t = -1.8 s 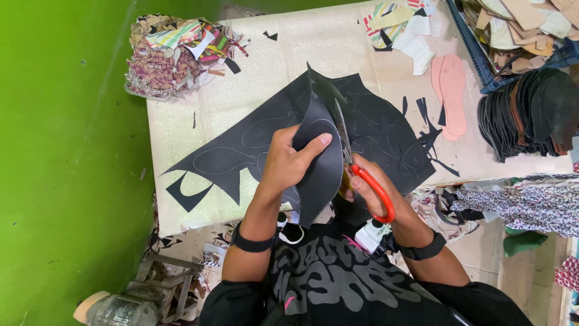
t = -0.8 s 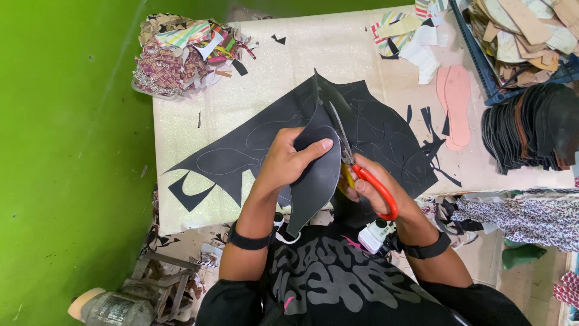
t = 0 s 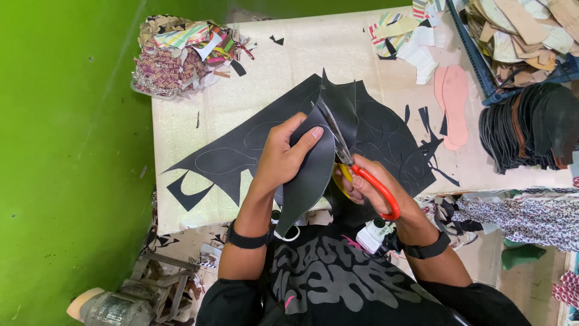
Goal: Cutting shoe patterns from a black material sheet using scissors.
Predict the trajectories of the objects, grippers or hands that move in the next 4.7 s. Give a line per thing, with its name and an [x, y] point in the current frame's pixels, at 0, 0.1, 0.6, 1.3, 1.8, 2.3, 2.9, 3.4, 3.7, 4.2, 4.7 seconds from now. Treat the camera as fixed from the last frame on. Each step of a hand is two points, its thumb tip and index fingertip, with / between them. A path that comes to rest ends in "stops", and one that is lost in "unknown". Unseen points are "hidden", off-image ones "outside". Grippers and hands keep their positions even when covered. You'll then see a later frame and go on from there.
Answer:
scissors with orange and yellow handles: [347, 161] [347, 162] [347, 168] [347, 176] [340, 180] [340, 184] [354, 154] [353, 161] [352, 166] [352, 167] [358, 175]
black teardrop-shaped shoe pattern piece: [311, 166] [309, 167] [300, 173] [287, 185] [279, 191] [275, 194] [307, 126] [297, 127] [295, 128] [293, 131] [297, 137]
left hand: [319, 130]/[318, 133] [321, 134]/[317, 134] [319, 143]/[316, 143] [318, 159]/[321, 151] [311, 164]/[314, 159] [309, 171]/[309, 166] [256, 134]/[297, 126] [343, 133]/[338, 132] [344, 133]/[345, 141] [341, 136]/[342, 146] [347, 142]/[347, 154]
right hand: [357, 178]/[344, 180] [354, 181]/[340, 178] [356, 189]/[340, 182] [349, 195]/[342, 188] [345, 199]/[333, 193] [339, 202]/[335, 197] [350, 163]/[339, 166] [345, 177]/[340, 172] [349, 192]/[337, 168] [353, 190]/[336, 171] [358, 191]/[342, 181]

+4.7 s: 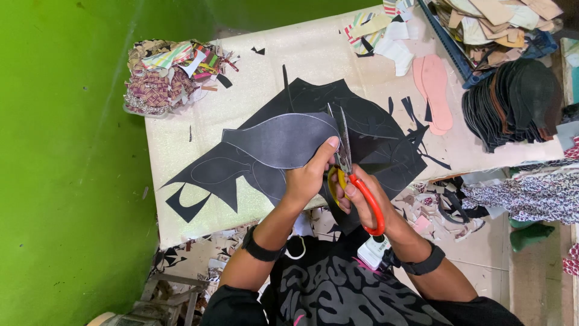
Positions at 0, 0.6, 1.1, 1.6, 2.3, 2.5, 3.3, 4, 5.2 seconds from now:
scissors with orange and yellow handles: [347, 170] [364, 175] [368, 170] [359, 164] [339, 153] [337, 152] [343, 151] [335, 151] [336, 151]
black teardrop-shaped shoe pattern piece: [284, 140] [301, 133] [311, 120] [301, 110] [280, 107] [275, 108] [278, 111] [281, 105] [286, 113]
left hand: [332, 140]/[334, 151] [348, 144]/[345, 154] [354, 141]/[350, 146] [342, 139]/[335, 145] [322, 134]/[315, 142] [319, 134]/[312, 143] [320, 142]/[315, 148] [308, 119]/[304, 113] [314, 129]/[312, 121]
right hand: [348, 185]/[333, 178] [366, 191]/[351, 186] [369, 188]/[355, 182] [360, 181]/[348, 173] [341, 170]/[327, 163] [338, 169]/[329, 167] [339, 166]/[336, 164] [339, 165]/[327, 163] [338, 165]/[328, 165]

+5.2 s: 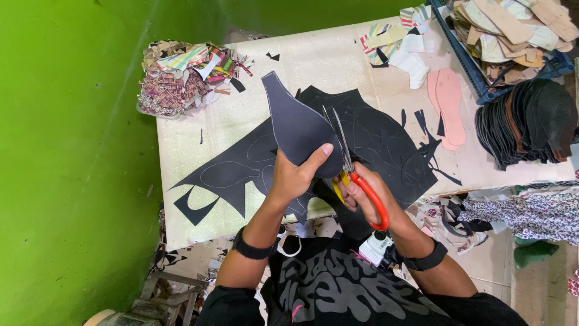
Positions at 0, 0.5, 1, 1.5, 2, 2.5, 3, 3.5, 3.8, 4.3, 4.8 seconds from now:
scissors with orange and yellow handles: [348, 169] [347, 172] [348, 172] [357, 156] [352, 165] [350, 168] [359, 187] [357, 191] [354, 192] [355, 193] [355, 197]
black teardrop-shaped shoe pattern piece: [300, 129] [301, 132] [301, 134] [303, 141] [294, 149] [320, 162] [332, 177] [333, 185] [331, 185] stops
left hand: [328, 147]/[326, 139] [326, 152]/[321, 140] [324, 155]/[321, 144] [324, 164]/[320, 156] [317, 171]/[296, 139] [320, 162]/[324, 152] [326, 159]/[327, 158] [333, 160]/[326, 167] [329, 159]/[318, 172] [329, 161]/[318, 176] [326, 162]/[314, 180]
right hand: [350, 184]/[338, 182] [346, 187]/[345, 188] [346, 186]/[344, 188] [348, 167]/[357, 160] [348, 182]/[348, 173] [339, 188]/[351, 178] [369, 213]/[353, 198] [374, 217]/[356, 207] [368, 217]/[354, 209] [361, 219]/[354, 210] [364, 221]/[354, 209]

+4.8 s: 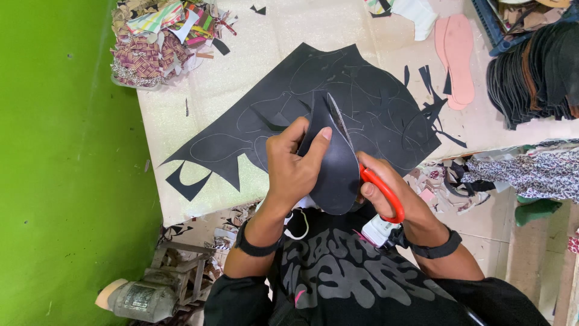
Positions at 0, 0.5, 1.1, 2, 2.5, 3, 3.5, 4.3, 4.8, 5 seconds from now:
scissors with orange and yellow handles: [360, 165] [360, 166] [360, 161] [358, 154] [358, 154] [356, 151] [358, 151] [358, 150] [356, 146] [353, 136]
left hand: [327, 129]/[314, 150] [329, 132]/[316, 153] [331, 131]/[316, 151] [328, 126]/[335, 137] stops
right hand: [370, 191]/[359, 178] [365, 191]/[337, 156] [364, 183]/[335, 154] [362, 177]/[335, 153] [360, 175]/[336, 157] [357, 172]/[336, 158] [357, 166]/[336, 164] [358, 166]/[333, 148] [357, 168]/[331, 147] [355, 167]/[339, 146]

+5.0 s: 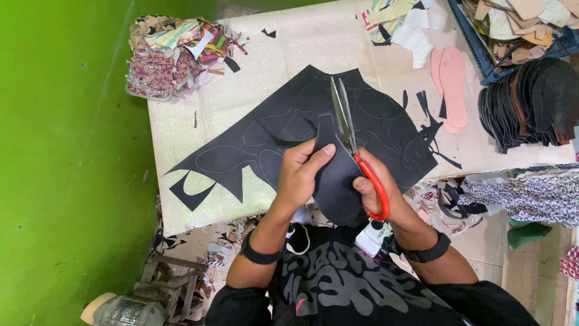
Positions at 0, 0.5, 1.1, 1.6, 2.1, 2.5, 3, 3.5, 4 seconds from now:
scissors with orange and yellow handles: [356, 154] [374, 157] [382, 175] [375, 176] [369, 175] [369, 174] [370, 175] [365, 178] [363, 177]
black teardrop-shaped shoe pattern piece: [337, 175] [329, 166] [317, 182] [305, 190] [307, 189] [309, 189] [310, 189] [308, 193] [307, 193]
left hand: [330, 148]/[339, 154] [325, 146]/[327, 137] [331, 145]/[335, 143] [342, 153]/[336, 153] [341, 151]/[337, 150] [341, 150]/[340, 154] [343, 150]/[341, 155] [342, 152]/[337, 156] [342, 156]/[337, 159]
right hand: [358, 183]/[342, 163] [377, 182]/[361, 167] [396, 206]/[369, 181] [390, 203]/[360, 181] [392, 200]/[354, 185] [394, 201]/[352, 188] [400, 200]/[350, 190] [387, 202]/[356, 195] [379, 206]/[348, 190]

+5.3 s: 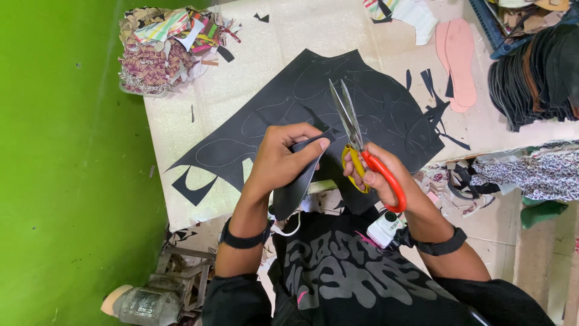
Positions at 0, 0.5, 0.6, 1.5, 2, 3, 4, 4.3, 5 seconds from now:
scissors with orange and yellow handles: [358, 147] [354, 162] [354, 161] [351, 165] [354, 149] [353, 166] [348, 127] [337, 130] [382, 103]
black teardrop-shaped shoe pattern piece: [296, 182] [295, 181] [296, 181] [298, 183] [303, 183] [299, 184] [291, 184] [295, 170] [423, 148]
left hand: [324, 142]/[325, 145] [323, 143]/[324, 145] [325, 143]/[324, 144] [325, 144]/[325, 149] [325, 144]/[324, 145] [323, 144]/[324, 146] [309, 147]/[317, 135] [299, 140]/[302, 131] [448, 122]/[443, 96]
right hand: [364, 172]/[351, 160] [376, 195]/[341, 176] [376, 194]/[342, 175] [372, 193]/[343, 182] [366, 178]/[340, 161] [371, 201]/[346, 181] [350, 138]/[361, 127] [341, 143]/[346, 129] [451, 133]/[449, 114]

